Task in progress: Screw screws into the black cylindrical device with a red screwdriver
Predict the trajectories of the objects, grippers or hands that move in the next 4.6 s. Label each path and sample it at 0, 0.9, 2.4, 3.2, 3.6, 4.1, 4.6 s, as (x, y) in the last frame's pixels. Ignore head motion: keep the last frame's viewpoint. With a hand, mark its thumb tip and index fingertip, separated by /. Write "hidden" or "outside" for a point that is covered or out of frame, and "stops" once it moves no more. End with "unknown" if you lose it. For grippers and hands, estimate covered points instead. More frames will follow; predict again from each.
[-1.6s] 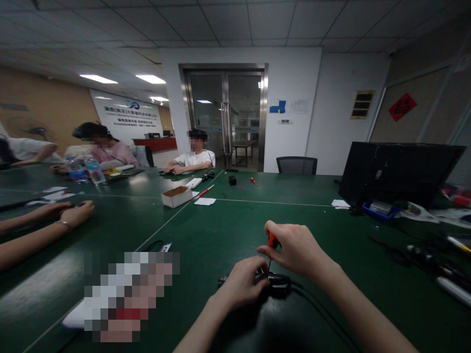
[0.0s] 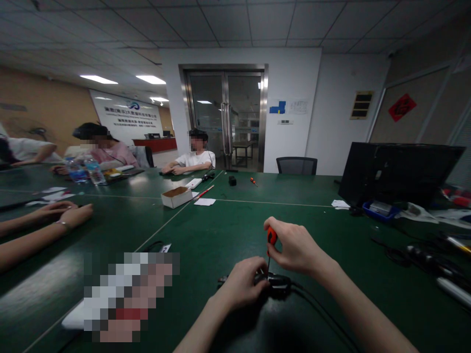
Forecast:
red-handled screwdriver: (271, 243) (271, 243) (283, 261) (290, 284) (392, 319) hidden hidden
black and silver cylindrical device: (261, 283) (261, 283) (260, 280) (267, 289) (358, 305) hidden hidden
left hand: (265, 285)/(266, 278) (266, 285)/(265, 280) (260, 280)/(264, 275) (274, 304)/(268, 286) (263, 273)/(265, 255) (265, 270)/(271, 258) (262, 270)/(270, 269)
right hand: (270, 247)/(265, 236) (270, 244)/(265, 233) (268, 265)/(264, 270) (282, 311)/(278, 293) (372, 320)/(367, 315) unknown

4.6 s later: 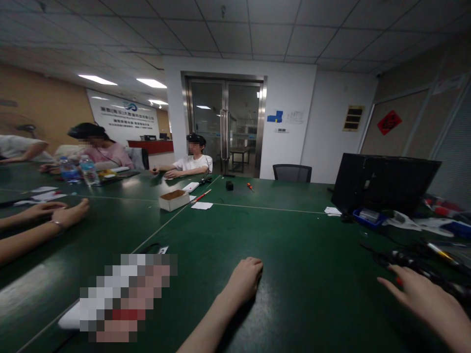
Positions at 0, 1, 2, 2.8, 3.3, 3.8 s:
red-handled screwdriver: hidden (277, 282) (286, 283) (303, 291) (449, 295) (454, 303)
left hand: (258, 274)/(266, 273) (267, 276)/(262, 268) (272, 274)/(261, 265) (269, 266)/(259, 261) unknown

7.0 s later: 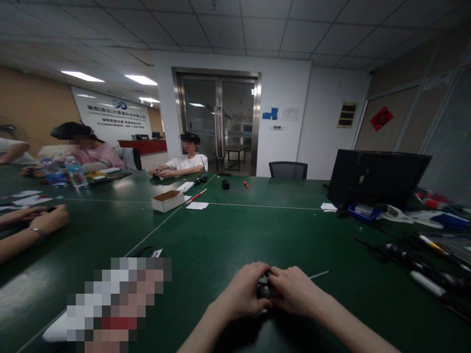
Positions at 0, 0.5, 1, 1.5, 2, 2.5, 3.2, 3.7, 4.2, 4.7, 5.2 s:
red-handled screwdriver: (291, 281) (298, 274) (299, 282) (289, 249) (283, 247) (277, 243) (274, 250) (271, 254) (271, 254) (272, 258) (270, 258)
left hand: (266, 309)/(273, 278) (258, 304)/(264, 278) (262, 301)/(263, 283) (265, 297)/(265, 287) (265, 299)/(265, 288) (264, 297)/(264, 288) (265, 300)/(264, 288) stops
right hand: (272, 301)/(269, 287) (286, 296)/(278, 269) (289, 298)/(281, 290) (286, 262)/(276, 247) (274, 241)/(277, 230) (270, 238)/(277, 219) (269, 255)/(275, 232) (269, 259)/(271, 238) (268, 259)/(271, 238) (265, 265)/(269, 240) (267, 261)/(265, 238)

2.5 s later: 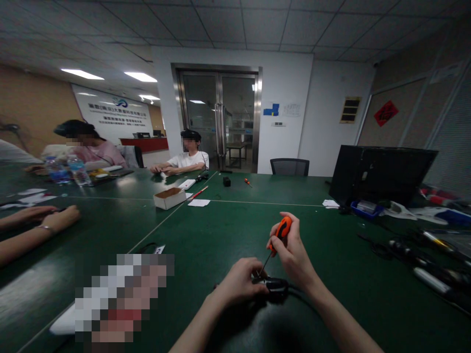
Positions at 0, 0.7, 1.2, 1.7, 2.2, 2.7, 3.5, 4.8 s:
red-handled screwdriver: (278, 239) (275, 247) (273, 250) (272, 250) stops
right hand: (271, 234)/(278, 216) (270, 251)/(276, 229) (270, 255)/(272, 234) (269, 256)/(272, 234) (266, 261)/(270, 237) (268, 257)/(267, 235) stops

